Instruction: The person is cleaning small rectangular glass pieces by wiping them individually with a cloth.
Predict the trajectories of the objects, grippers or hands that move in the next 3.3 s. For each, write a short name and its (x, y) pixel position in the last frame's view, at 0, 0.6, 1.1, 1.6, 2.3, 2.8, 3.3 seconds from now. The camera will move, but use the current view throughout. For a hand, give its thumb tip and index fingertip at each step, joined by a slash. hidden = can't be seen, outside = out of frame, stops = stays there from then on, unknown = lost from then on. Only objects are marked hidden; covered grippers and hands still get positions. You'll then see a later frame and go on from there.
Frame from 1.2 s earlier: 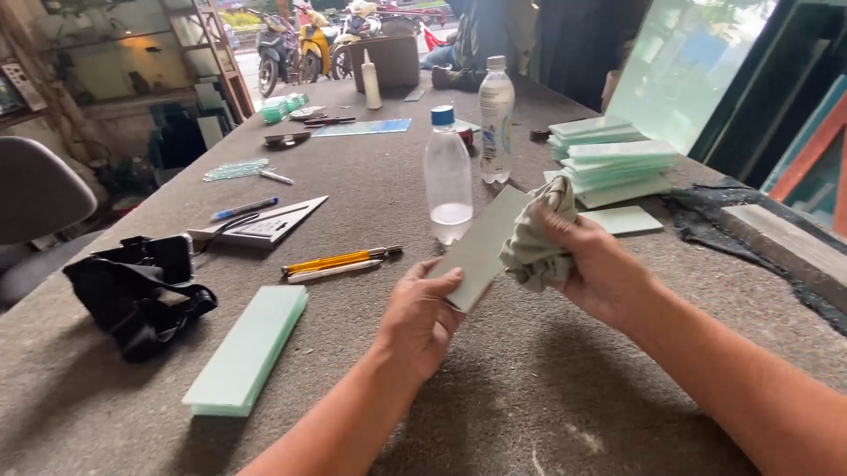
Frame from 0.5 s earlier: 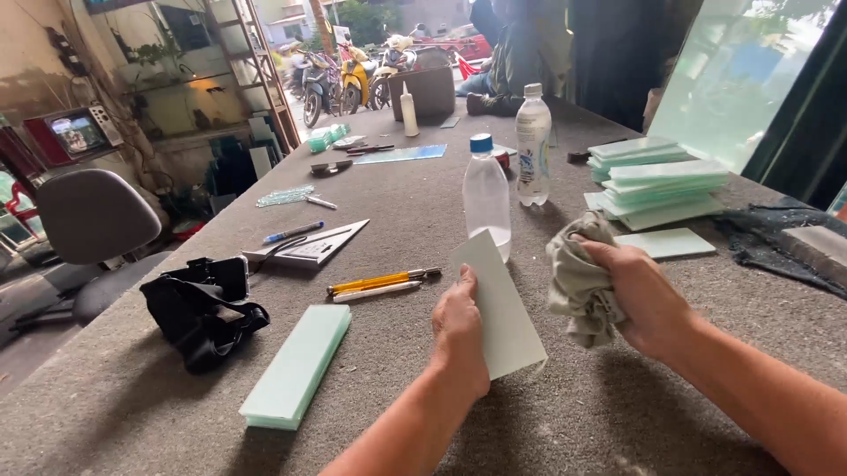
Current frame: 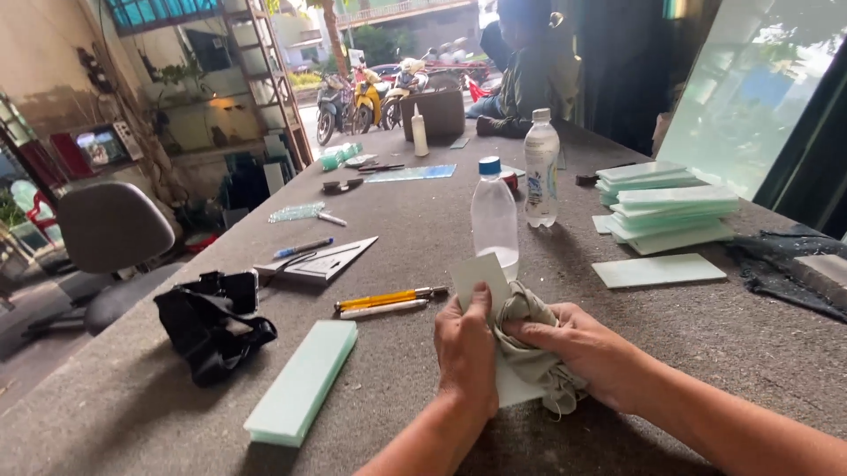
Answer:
rectangular frosted glass piece: (498, 331) (422, 295) (498, 305) (544, 323) (547, 330) (557, 331) (550, 333)
grey-green wiping cloth: (536, 346) (579, 323) (562, 335) (612, 313) (552, 302) (580, 287) (610, 327)
left hand: (484, 287)/(504, 290) (383, 276)/(405, 276) (460, 271)/(457, 270) (499, 302)/(505, 299) (527, 323)/(528, 312) (521, 318)/(524, 317) (511, 325)/(510, 327)
right hand: (510, 324)/(505, 340) (568, 308)/(552, 327) (537, 324)/(533, 332) (587, 309)/(588, 313) (547, 329)/(551, 308) (553, 295)/(571, 295) (589, 340)/(583, 330)

